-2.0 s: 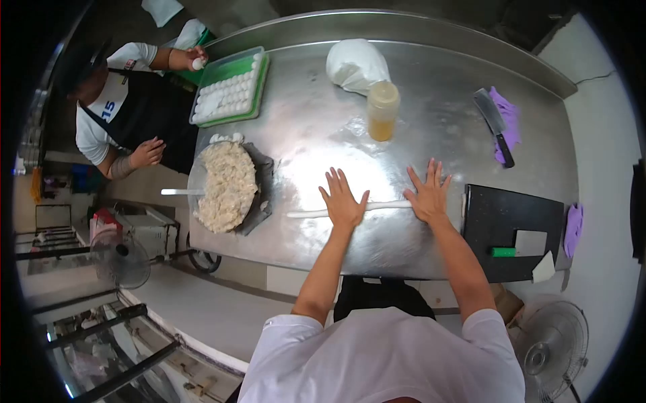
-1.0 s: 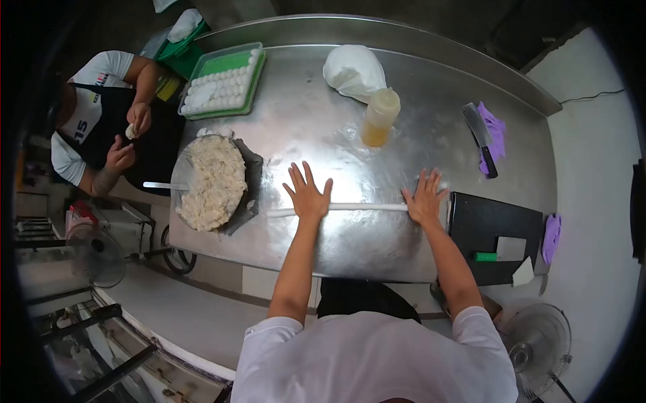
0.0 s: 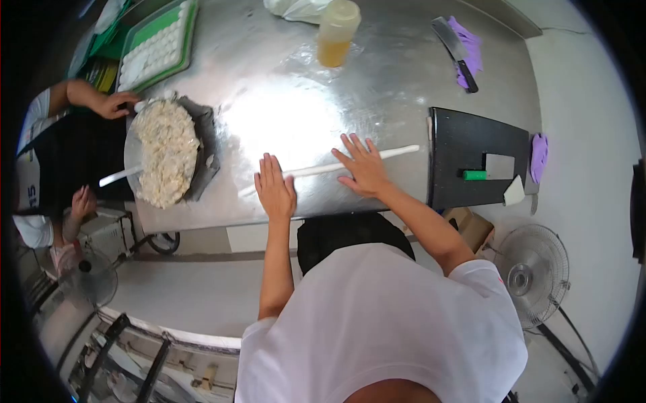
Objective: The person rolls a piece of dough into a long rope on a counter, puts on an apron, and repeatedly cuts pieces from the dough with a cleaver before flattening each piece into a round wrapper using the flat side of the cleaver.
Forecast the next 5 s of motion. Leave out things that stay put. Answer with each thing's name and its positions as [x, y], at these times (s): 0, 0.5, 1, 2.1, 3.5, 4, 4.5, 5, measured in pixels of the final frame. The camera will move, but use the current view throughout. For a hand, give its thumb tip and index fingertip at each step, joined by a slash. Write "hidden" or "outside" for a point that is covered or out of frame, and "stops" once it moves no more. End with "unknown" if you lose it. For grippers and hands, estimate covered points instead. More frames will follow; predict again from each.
long white dough rope: [327, 168] [326, 170] [331, 154] [361, 157] [474, 132] [459, 147] [492, 115] [492, 115]
green-handled cleaver: [494, 168] [494, 168] [494, 168] [494, 168] [525, 199] [502, 171] [479, 141] [462, 110]
left hand: [293, 172]/[272, 154] [265, 188]/[259, 171] [311, 161]/[297, 141] [312, 192]/[295, 166] [453, 161]/[462, 148] [440, 174]/[442, 161] [457, 168]/[452, 175] [479, 155]/[469, 163]
right hand: [338, 172]/[334, 144] [369, 165]/[364, 147] [329, 165]/[328, 140] [351, 185]/[356, 150] [517, 232]/[508, 206] [493, 202]/[483, 177] [465, 176]/[463, 150] [481, 85]/[484, 70]

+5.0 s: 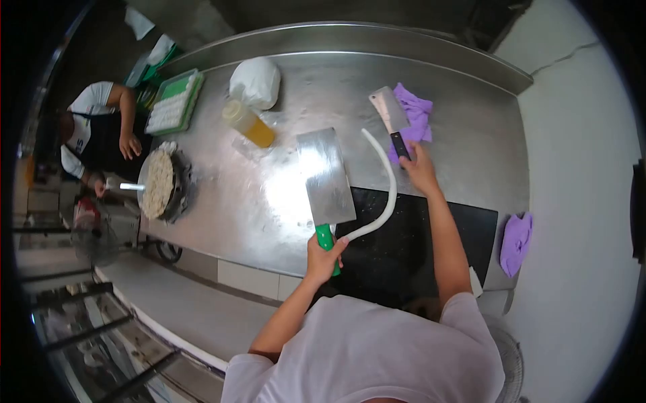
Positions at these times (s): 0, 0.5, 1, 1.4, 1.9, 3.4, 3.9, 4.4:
green-handled cleaver: [325, 186] [307, 170] [287, 174] [282, 189] [278, 199] [285, 219] [278, 219] [294, 260]
black-handled cleaver: [391, 118] [392, 107] [317, 194] [305, 191] [323, 170] [408, 114] [403, 119] [403, 119]
left hand: [346, 235]/[335, 243] [321, 220]/[314, 221] [295, 229]/[291, 226] [289, 247]/[283, 240] [282, 256]/[276, 249] [294, 276]/[289, 272] [282, 274]/[281, 265] [272, 304]/[271, 286]
right hand: [399, 157]/[408, 139] [405, 134]/[405, 139] [359, 205]/[365, 201] [347, 201]/[354, 198] [344, 174]/[356, 174] [418, 147]/[425, 141] [344, 298]/[344, 292] [272, 282]/[296, 269]

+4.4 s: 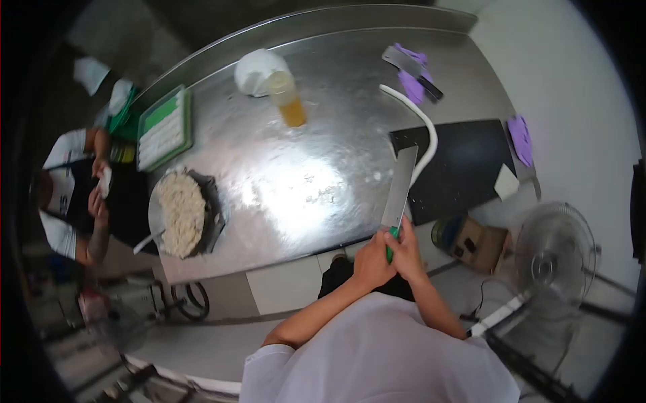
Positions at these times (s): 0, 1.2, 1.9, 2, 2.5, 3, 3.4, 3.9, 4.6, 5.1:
green-handled cleaver: [400, 195] [467, 153] [465, 160] stops
left hand: [398, 252]/[388, 234] [336, 274]/[335, 280] [342, 269]/[345, 245] [336, 273]/[340, 242] [370, 340]/[378, 357] [377, 362]/[371, 359] [360, 372]/[354, 387] [420, 381]/[414, 393] [540, 312]/[526, 321] [434, 253]/[430, 251]
right hand: [387, 230]/[399, 208] [452, 180]/[463, 157] [392, 267]/[384, 266] [400, 263]/[387, 257] [488, 360]/[484, 362] [497, 345]/[487, 351] outside [493, 386]/[483, 389] [559, 281]/[548, 285] [553, 212]/[543, 219]

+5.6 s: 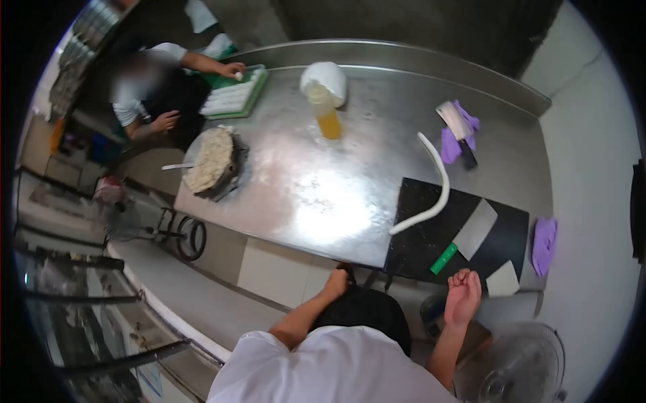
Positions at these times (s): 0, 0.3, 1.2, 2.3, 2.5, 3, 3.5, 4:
long white dough rope: [445, 188] [445, 188] [445, 188] [467, 165] [451, 179] [461, 182] stops
green-handled cleaver: [471, 234] [471, 234] [472, 235] [513, 229] [504, 238] [436, 229] [428, 221] [454, 245]
small dough piece / round wrapper: hidden hidden hidden hidden hidden hidden [419, 212] [426, 225]
left hand: [349, 281]/[347, 277] [340, 261]/[340, 256] [316, 272]/[307, 267] [483, 179]/[480, 184] [437, 215]/[443, 199] [412, 218]/[416, 211] [414, 213]/[419, 207] [428, 223]/[429, 219]
right hand: [475, 271]/[469, 280] [463, 274]/[456, 279] [431, 264]/[453, 260] [500, 257]/[504, 249] [493, 262]/[498, 251] [451, 252]/[451, 255] [436, 242]/[438, 240] [446, 262]/[442, 266]

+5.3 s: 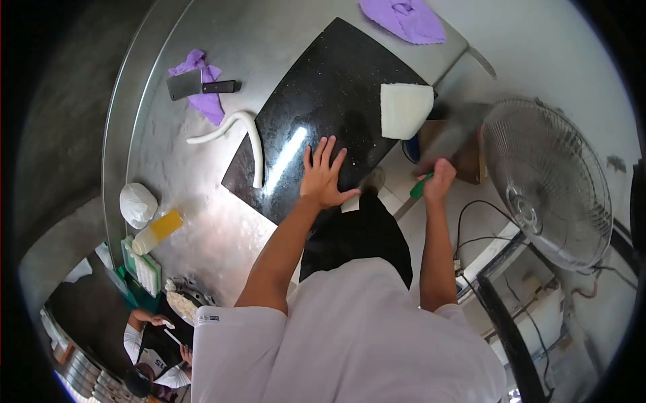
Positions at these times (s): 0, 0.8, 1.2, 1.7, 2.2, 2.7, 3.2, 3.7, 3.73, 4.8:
green-handled cleaver: [446, 149] [422, 145] [400, 248] [328, 218] [325, 209] [322, 211] [332, 199] [331, 195] [334, 197] [352, 173]
left hand: [357, 187]/[343, 147] [351, 188]/[347, 162] [345, 184]/[334, 158] [340, 199]/[330, 157] [335, 210]/[352, 169] [334, 216]/[361, 180] [346, 202]/[364, 163] [349, 199]/[360, 154] [351, 199]/[363, 154] [373, 174]/[373, 127]
right hand: [448, 154]/[432, 161] [418, 163]/[417, 179] [393, 258]/[389, 268] [330, 232]/[349, 215] [322, 231]/[345, 211] [317, 235]/[341, 220] [333, 230]/[357, 205] [337, 225]/[356, 202] [340, 222]/[360, 199] [368, 196]/[385, 168]

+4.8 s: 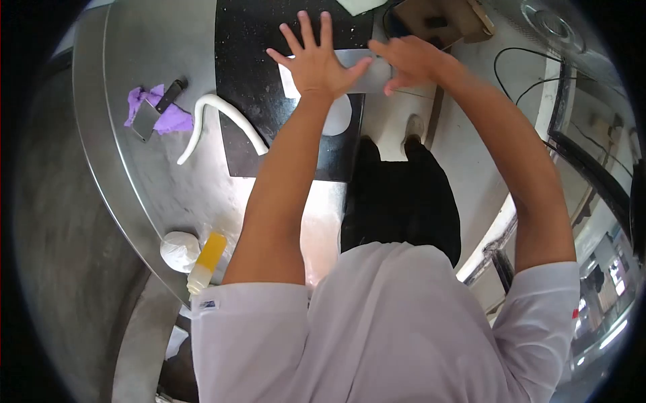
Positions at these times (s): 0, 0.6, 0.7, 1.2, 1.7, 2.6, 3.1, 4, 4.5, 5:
green-handled cleaver: [348, 73] [352, 85] [353, 77] [340, 79] [366, 112] [344, 158] [333, 91] [360, 49] [331, 41] [318, 88]
small dough piece / round wrapper: [337, 114] [337, 114] [337, 114] [337, 114] [337, 114] [290, 94] [195, 49] [218, 42] [221, 99] [218, 340]
left hand: [371, 60]/[331, 11] [372, 76]/[345, 20] [369, 68]/[340, 15] [358, 67]/[357, 17] [326, 110]/[364, 95] [291, 93]/[291, 72] [213, 129]/[206, 127] [208, 40]/[206, 33] [222, 101]/[211, 98] [217, 345]/[221, 344]
right hand: [384, 87]/[380, 47] [382, 106]/[377, 66] [382, 102]/[377, 63] [361, 110]/[374, 72] [380, 145]/[391, 115] [369, 185]/[370, 156] [372, 104]/[370, 87] [394, 64]/[387, 51] [367, 52]/[359, 40] [354, 97]/[350, 83]

